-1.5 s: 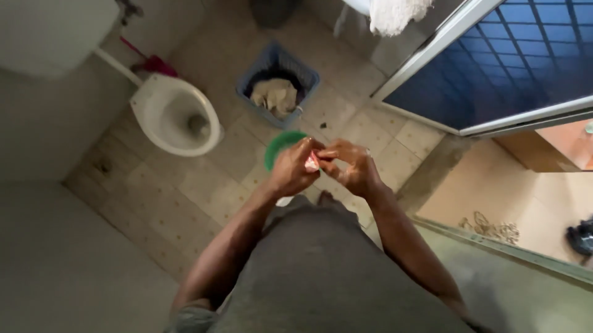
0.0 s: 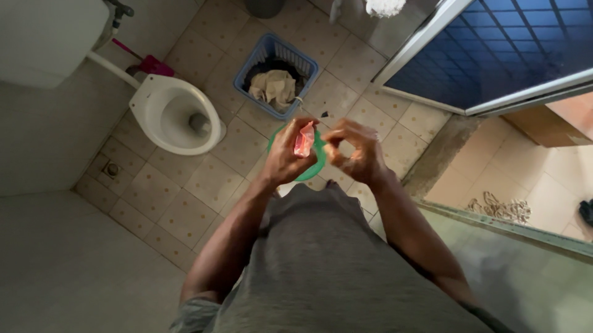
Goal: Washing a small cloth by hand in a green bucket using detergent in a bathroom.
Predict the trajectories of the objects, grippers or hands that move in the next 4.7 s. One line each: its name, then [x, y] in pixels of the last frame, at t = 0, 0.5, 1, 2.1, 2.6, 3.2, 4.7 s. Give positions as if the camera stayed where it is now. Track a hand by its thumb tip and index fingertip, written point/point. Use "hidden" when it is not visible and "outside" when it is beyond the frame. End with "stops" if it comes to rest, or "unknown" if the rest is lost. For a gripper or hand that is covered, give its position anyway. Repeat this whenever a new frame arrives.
pink soap bar: [304, 142] [310, 148] [296, 141] [279, 145] [295, 137] [366, 102] [368, 97]
plastic soap wrapper: [305, 140] [312, 148] [300, 139] [280, 145] [298, 138] [367, 104] [371, 100]
left hand: [316, 153]/[315, 122] [322, 156]/[318, 126] [314, 148]/[306, 107] [297, 153]/[282, 126] [313, 147]/[298, 106] [380, 118]/[377, 77] [350, 80]/[354, 84]
right hand: [329, 146]/[327, 141] [323, 147]/[323, 138] [336, 140]/[344, 148] [291, 139]/[284, 134] [309, 127]/[309, 128] [386, 109]/[380, 92] [368, 95]/[374, 99]

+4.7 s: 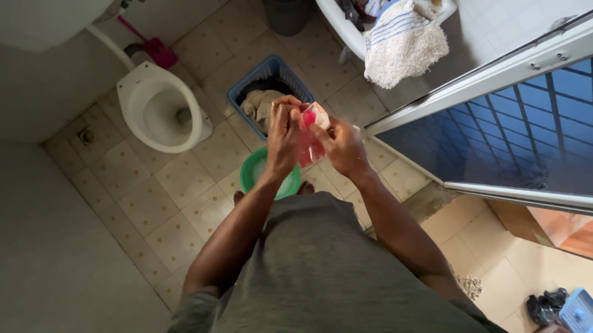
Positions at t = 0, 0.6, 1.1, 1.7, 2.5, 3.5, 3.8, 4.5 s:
pink soap bar: [309, 130] [301, 124] [299, 118] [250, 118] [254, 91] [296, 73] [280, 65] [309, 80]
plastic soap wrapper: [313, 132] [309, 130] [308, 121] [279, 121] [277, 99] [332, 68] [319, 60] [350, 74]
left hand: [294, 108]/[301, 112] [289, 117]/[288, 105] [287, 119]/[291, 116] [243, 122]/[265, 108] [265, 98]/[260, 82] [282, 68]/[284, 60] [265, 62]/[275, 56] [302, 81]/[303, 68]
right hand: [313, 127]/[320, 132] [322, 113]/[317, 120] [323, 126]/[333, 141] [318, 125]/[324, 138] [301, 114]/[297, 107] [352, 54]/[342, 54] [344, 58]/[337, 61] [346, 90]/[338, 90]

